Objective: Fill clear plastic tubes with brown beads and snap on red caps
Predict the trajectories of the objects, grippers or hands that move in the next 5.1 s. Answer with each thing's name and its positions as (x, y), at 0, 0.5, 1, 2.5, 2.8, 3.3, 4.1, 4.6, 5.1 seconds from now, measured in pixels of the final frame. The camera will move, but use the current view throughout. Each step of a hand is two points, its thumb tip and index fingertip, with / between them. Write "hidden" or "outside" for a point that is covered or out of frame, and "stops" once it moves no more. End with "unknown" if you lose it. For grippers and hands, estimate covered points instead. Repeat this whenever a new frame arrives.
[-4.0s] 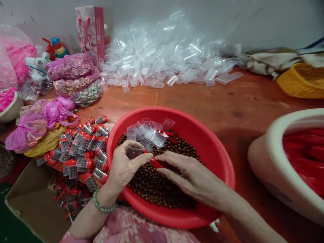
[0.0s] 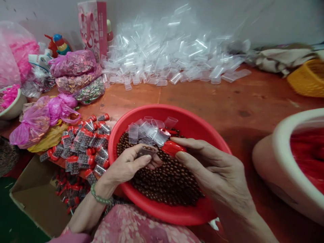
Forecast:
clear plastic tube: (146, 153) (150, 159) (145, 155) (138, 155) (145, 157) (148, 157) (149, 158) (141, 157) (142, 156)
red cap: (173, 148) (158, 151) (169, 152) (169, 145) (176, 148) (171, 147) (163, 146) (145, 152) (156, 150)
left hand: (158, 163)/(163, 158) (161, 163)/(164, 166) (151, 158)/(158, 159) (148, 164)/(155, 158) (154, 164)/(160, 160) (158, 165)/(165, 160) (157, 165)/(161, 162) (152, 163)/(159, 159) (151, 162)/(155, 157)
right hand: (175, 152)/(170, 142) (163, 155)/(154, 147) (172, 157)/(163, 147) (168, 150)/(167, 139) (175, 153)/(175, 140) (171, 153)/(171, 140) (166, 150)/(162, 139) (159, 155)/(143, 152) (166, 156)/(153, 145)

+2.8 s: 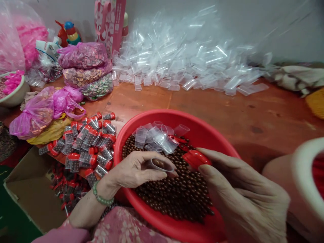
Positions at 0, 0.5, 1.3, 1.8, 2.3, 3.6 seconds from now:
clear plastic tube: (159, 165) (161, 165) (160, 167) (151, 163) (152, 162) (147, 162)
red cap: (196, 160) (190, 159) (182, 157) (160, 160) (174, 160) (151, 153)
left hand: (171, 176)/(176, 171) (173, 176)/(180, 171) (171, 175)/(175, 172) (164, 172)/(172, 169) (164, 171)/(168, 165) (157, 164)/(156, 173)
right hand: (194, 165)/(195, 151) (188, 165)/(192, 151) (184, 161)/(183, 149) (177, 166)/(158, 161) (183, 168)/(173, 156) (140, 173)/(151, 144)

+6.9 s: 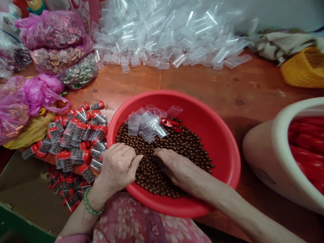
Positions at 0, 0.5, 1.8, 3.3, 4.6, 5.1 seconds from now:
clear plastic tube: (159, 162) (160, 171) (154, 162) (151, 163) (146, 149) (148, 157)
red cap: (168, 123) (168, 123) (168, 123) (168, 123) (168, 116) (154, 153)
left hand: (141, 155)/(137, 162) (142, 157)/(138, 161) (136, 168)/(141, 140) (158, 167)/(160, 168) (159, 151)/(157, 147) (164, 163)/(164, 157)
right hand: (165, 165)/(151, 162) (159, 179)/(146, 165) (153, 174)/(141, 160) (161, 173)/(156, 164) (168, 121)/(165, 118) (163, 154)/(152, 152)

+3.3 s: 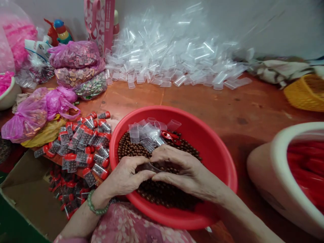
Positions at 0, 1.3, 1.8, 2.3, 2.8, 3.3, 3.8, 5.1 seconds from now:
clear plastic tube: (148, 167) (145, 155) (146, 163) (145, 164) (142, 161) (140, 160) (140, 158) (138, 164)
red cap: (169, 136) (168, 129) (149, 156) (145, 158) (144, 154) (140, 151) (145, 150) (140, 152)
left hand: (155, 173)/(156, 174) (155, 157)/(155, 155) (159, 169)/(161, 164) (158, 169)/(157, 169) (158, 165)/(157, 165) (147, 154)/(150, 159) (149, 153)/(152, 158) (133, 140)/(153, 158)
right hand: (154, 175)/(152, 168) (168, 133)/(166, 131) (157, 159)/(148, 156) (154, 161)/(145, 158) (142, 167)/(140, 149) (141, 173)/(139, 149) (153, 152)/(148, 137) (135, 166)/(136, 146)

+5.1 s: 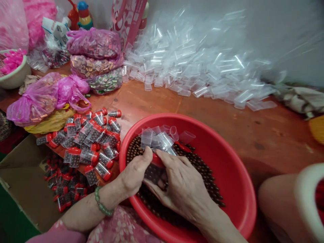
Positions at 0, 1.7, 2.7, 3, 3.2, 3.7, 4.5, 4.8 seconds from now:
clear plastic tube: hidden hidden (155, 183) (171, 183) (174, 171) (168, 165) (164, 167) (160, 160)
red cap: (183, 148) (183, 148) (183, 148) (183, 148) (183, 148) (178, 144) (191, 173) (178, 174)
left hand: (153, 146)/(169, 170) (140, 181)/(145, 179) (156, 192)/(163, 172) (169, 180)/(186, 178) (173, 178)/(183, 169) (177, 176)/(178, 166) (171, 174)/(175, 163) (169, 166)/(169, 158)

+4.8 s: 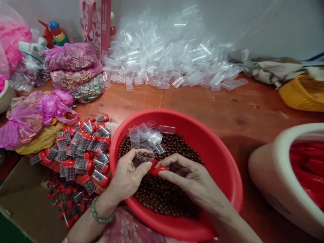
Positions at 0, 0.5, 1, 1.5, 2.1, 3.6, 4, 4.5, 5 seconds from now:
clear plastic tube: (144, 158) (142, 157) (150, 166) (151, 168) (149, 166) (149, 166) (150, 163) (147, 164) (142, 162)
red cap: (157, 169) (154, 163) (174, 161) (163, 163) (160, 161) (158, 164) (168, 155) (153, 157) (149, 155)
left hand: (152, 163)/(153, 155) (151, 159)/(150, 153) (157, 173)/(159, 165) (160, 176)/(162, 172) (157, 171)/(157, 170) (157, 172)/(160, 169) (156, 169)/(160, 166) (157, 171)/(156, 171) (152, 166)/(152, 164)
right hand: (159, 171)/(162, 169) (150, 160)/(155, 157) (171, 160)/(173, 148) (166, 168)/(162, 161) (167, 167)/(156, 159) (168, 168)/(149, 164) (174, 160)/(163, 154) (154, 161)/(151, 153) (138, 175)/(145, 150)

